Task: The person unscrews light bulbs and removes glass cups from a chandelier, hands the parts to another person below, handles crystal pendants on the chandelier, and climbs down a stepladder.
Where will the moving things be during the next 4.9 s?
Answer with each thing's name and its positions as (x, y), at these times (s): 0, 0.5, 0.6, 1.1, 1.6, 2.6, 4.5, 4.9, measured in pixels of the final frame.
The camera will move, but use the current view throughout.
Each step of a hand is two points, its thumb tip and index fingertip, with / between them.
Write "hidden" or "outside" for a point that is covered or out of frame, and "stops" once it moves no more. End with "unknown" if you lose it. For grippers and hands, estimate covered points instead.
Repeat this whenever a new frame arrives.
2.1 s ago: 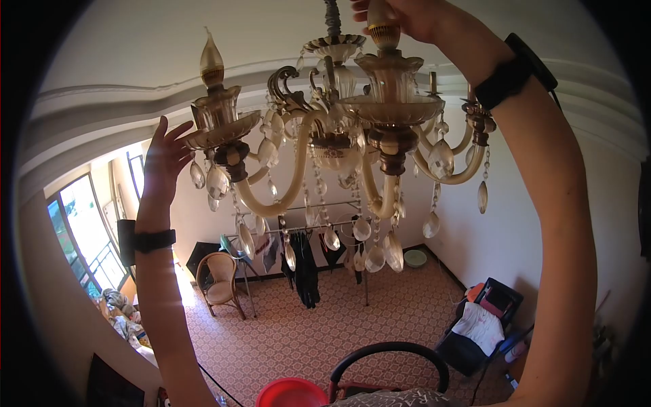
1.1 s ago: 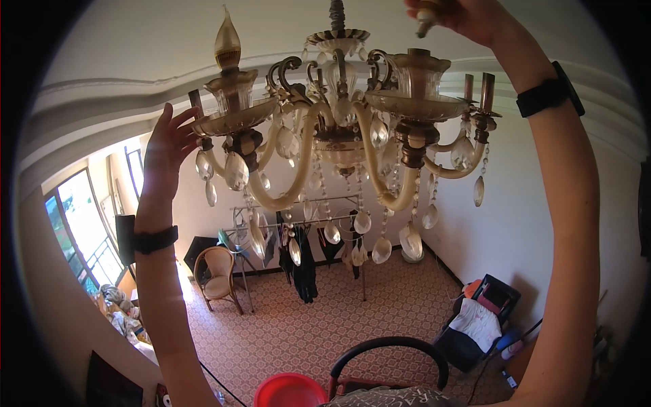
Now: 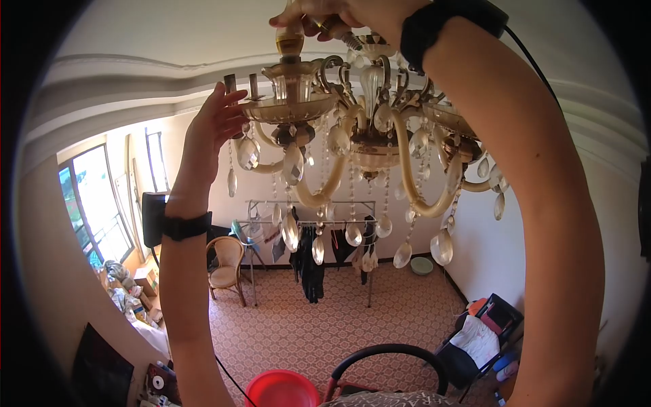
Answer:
flame-shaped light bulb: (332, 26) (329, 24) (331, 27) (345, 47) (341, 49) (337, 44) hidden (546, 124)
flame-shaped light bulb: (290, 36) (291, 34) (290, 34) (292, 34) (294, 32) (296, 34) hidden (531, 96)
left hand: (219, 84)/(245, 92) (226, 80)/(249, 89) (228, 80)/(250, 88) (245, 61)/(260, 79) (274, 62)/(269, 85) (286, 66)/(284, 73) (283, 71)/(291, 73) (287, 70)/(294, 74)
right hand: (271, 24)/(292, 32) (267, 15)/(290, 31) (270, 19)/(292, 32) (273, 34)/(300, 37) (268, 29)/(303, 45) (272, 32)/(295, 44) outside (510, 104)/(509, 98)

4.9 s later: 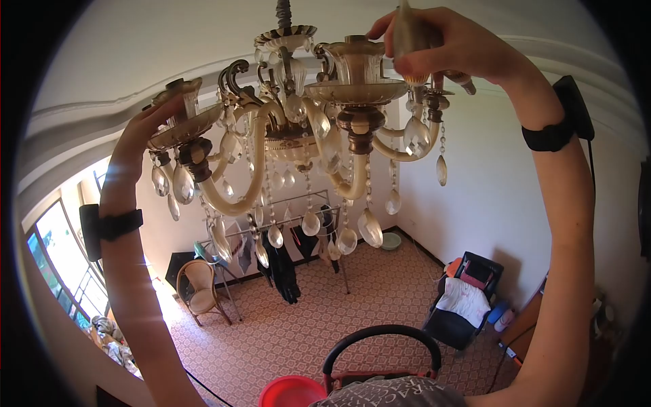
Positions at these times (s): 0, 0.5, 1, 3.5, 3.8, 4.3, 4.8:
flame-shaped light bulb: (454, 73) (454, 77) (440, 43) (521, 319) (502, 352) (479, 367) (472, 368)
flame-shaped light bulb: (410, 43) (399, 44) (400, 36) (516, 307) (501, 340) (481, 359) (474, 362)
fluted glass cup: (356, 62) (357, 61) (351, 33) (329, 292) (413, 299) (435, 310) (430, 309)
crystal chandelier: (293, 137) (294, 138) (291, 137) (292, 122) stops
left hand: (172, 99)/(184, 97) (169, 100)/(182, 101) (167, 92)/(183, 97) (362, 294)/(343, 268) (425, 304)/(414, 288) (450, 311)/(433, 304) (445, 307)/(425, 304)
right hand: (395, 62)/(399, 57) (387, 71)/(403, 66) (381, 22)/(390, 28) (526, 294)/(520, 299) (507, 330)/(503, 336) (487, 347)/(487, 355) (487, 348)/(484, 352)

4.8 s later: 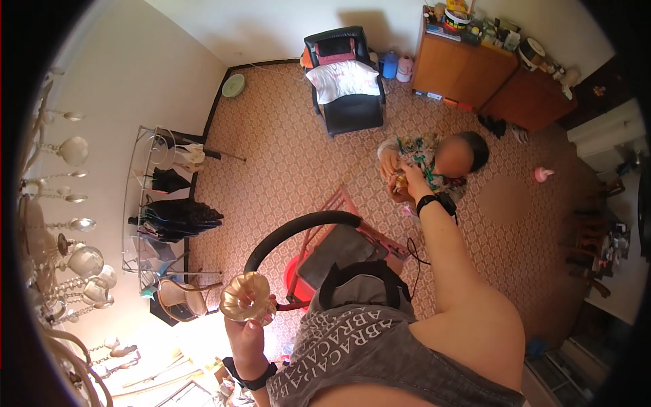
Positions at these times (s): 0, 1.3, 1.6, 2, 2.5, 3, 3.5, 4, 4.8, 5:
fluted glass cup: (247, 297) (312, 212) (393, 176) (414, 175) (405, 169) hidden hidden hidden hidden hidden
crystal chandelier: (36, 234) (36, 234) (36, 234) hidden (40, 250) hidden hidden hidden hidden hidden
left hand: (250, 320)/(242, 277) (161, 373)/(156, 365) outside outside outside outside unknown
right hand: (403, 157)/(402, 160) (310, 241)/(296, 185) (388, 190)/(399, 153) (404, 182)/(419, 159) (393, 176)/(409, 154) (387, 129)/(392, 116) unknown

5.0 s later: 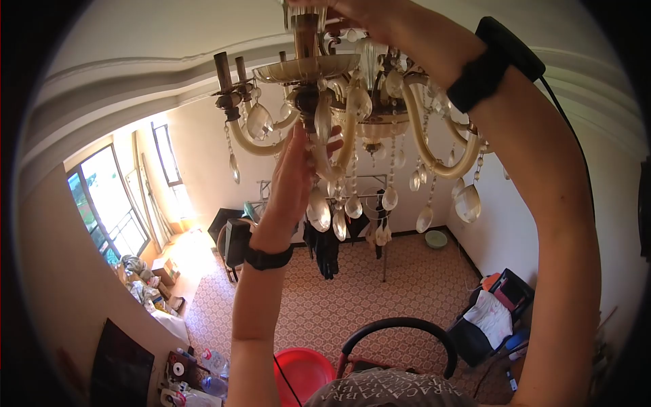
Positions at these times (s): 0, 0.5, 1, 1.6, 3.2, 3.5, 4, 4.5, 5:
fluted glass cup: (306, 12) (356, 38) (338, 162) (340, 171) hidden (293, 179) (251, 279) (306, 322) (322, 325)
glass dish with crystal pendants: (307, 69) (307, 69) (307, 69) (304, 69) hidden (509, 59) (435, 289) (385, 316) (369, 317)
left hand: (295, 126)/(317, 114) (291, 163)/(324, 149) (338, 191)/(341, 147) (344, 176)/(347, 161) unknown
right hand: outside/(307, 5) (386, 24)/(353, 14) (340, 193)/(347, 138) (319, 87)/(329, 53) unknown

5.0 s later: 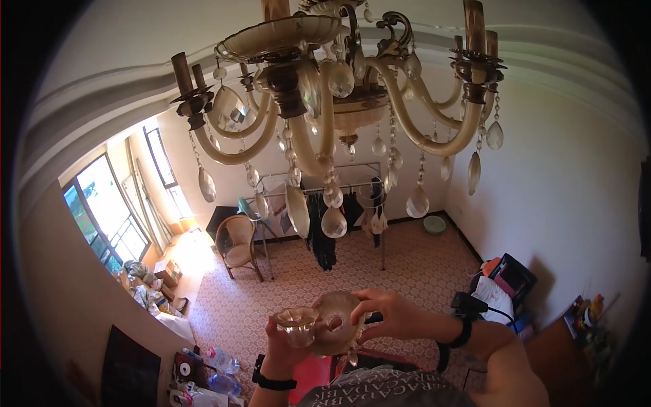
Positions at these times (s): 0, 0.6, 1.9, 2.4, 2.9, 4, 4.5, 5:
fluted glass cup: (298, 326) (293, 323) (285, 322) (283, 321) (293, 315) hidden (270, 355) (246, 384)
glass dish with crystal pendants: (334, 322) (326, 322) (316, 323) (313, 322) (325, 317) hidden (292, 350) (266, 376)
glass dish with crystal pendants: (279, 38) (279, 38) (274, 19) hidden hidden (337, 322) (335, 321) (340, 303)
left hand: (262, 312)/(309, 307) (261, 307)/(306, 303) (254, 306)/(294, 304) (254, 304)/(296, 302) (265, 296)/(309, 299) (295, 313)/(325, 306) (246, 349)/(275, 337) (220, 385)/(245, 369)
right hand: (363, 340)/(354, 318) (405, 168)/(407, 144) (282, 23)/(291, 18) outside unknown

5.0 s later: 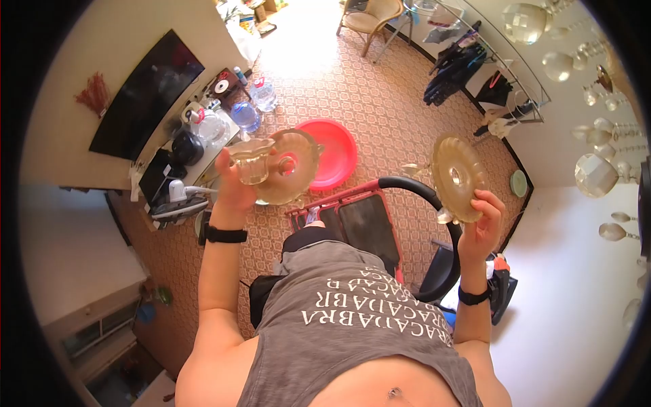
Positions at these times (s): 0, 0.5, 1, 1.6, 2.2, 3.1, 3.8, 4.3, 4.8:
fluted glass cup: (251, 161) (295, 119) (384, 121) (445, 199) (464, 292) (445, 352) (447, 333) (436, 331) (413, 334)
glass dish with crystal pendants: (286, 166) (345, 143) (401, 164) (435, 240) (451, 329) (456, 397) (423, 363) (431, 363) (431, 363)
glass dish with crystal pendants: (458, 179) (507, 220) (471, 349) (421, 350) (415, 341) (441, 396) stops
left hand: (216, 143)/(269, 140) (273, 92)/(313, 101) (391, 89)/(409, 121) (473, 171)/(467, 192) (489, 277)/(470, 290) (457, 361)/(439, 352) (462, 331)/(446, 333) (442, 339)/(432, 328) (399, 337)/(416, 332)
right hand: (467, 207)/(474, 200) (486, 250)/(500, 247) (446, 355)/(454, 359) (404, 347)/(408, 351) (399, 337)/(402, 340) (416, 364)/(421, 355) (397, 350)/(399, 346) (402, 341)/(399, 337) (410, 335)/(425, 332)

